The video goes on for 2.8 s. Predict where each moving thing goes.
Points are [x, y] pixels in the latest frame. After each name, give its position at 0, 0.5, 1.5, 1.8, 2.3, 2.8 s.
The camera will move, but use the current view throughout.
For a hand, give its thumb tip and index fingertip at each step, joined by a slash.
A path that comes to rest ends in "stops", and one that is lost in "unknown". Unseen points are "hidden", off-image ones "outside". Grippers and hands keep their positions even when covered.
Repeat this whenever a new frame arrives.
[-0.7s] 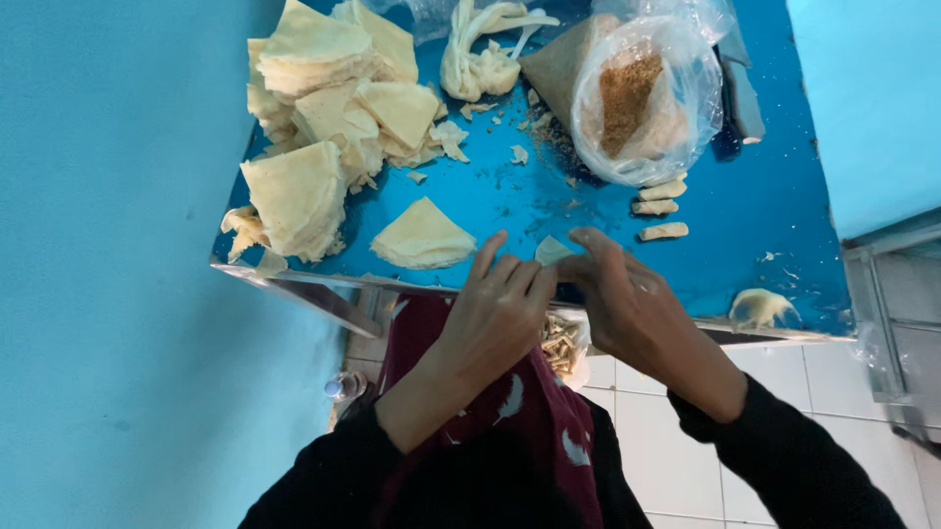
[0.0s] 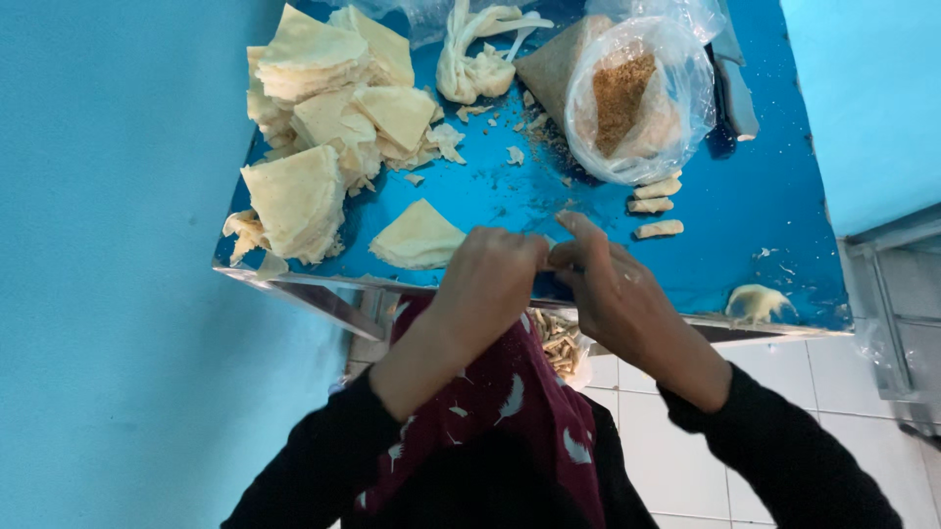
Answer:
small pastry wrapper roll: [547, 257] [550, 265] [551, 262] [556, 254] [564, 240] [687, 210]
left hand: [540, 263]/[535, 259] [537, 256]/[536, 257] [528, 285]/[528, 279] [548, 298]/[541, 251] [441, 251]/[422, 205] [420, 230]/[407, 227]
right hand: [568, 274]/[566, 221] [566, 263]/[554, 189] [577, 280]/[560, 238] [583, 304]/[566, 256] [561, 249]/[572, 191] [477, 258]/[475, 194]

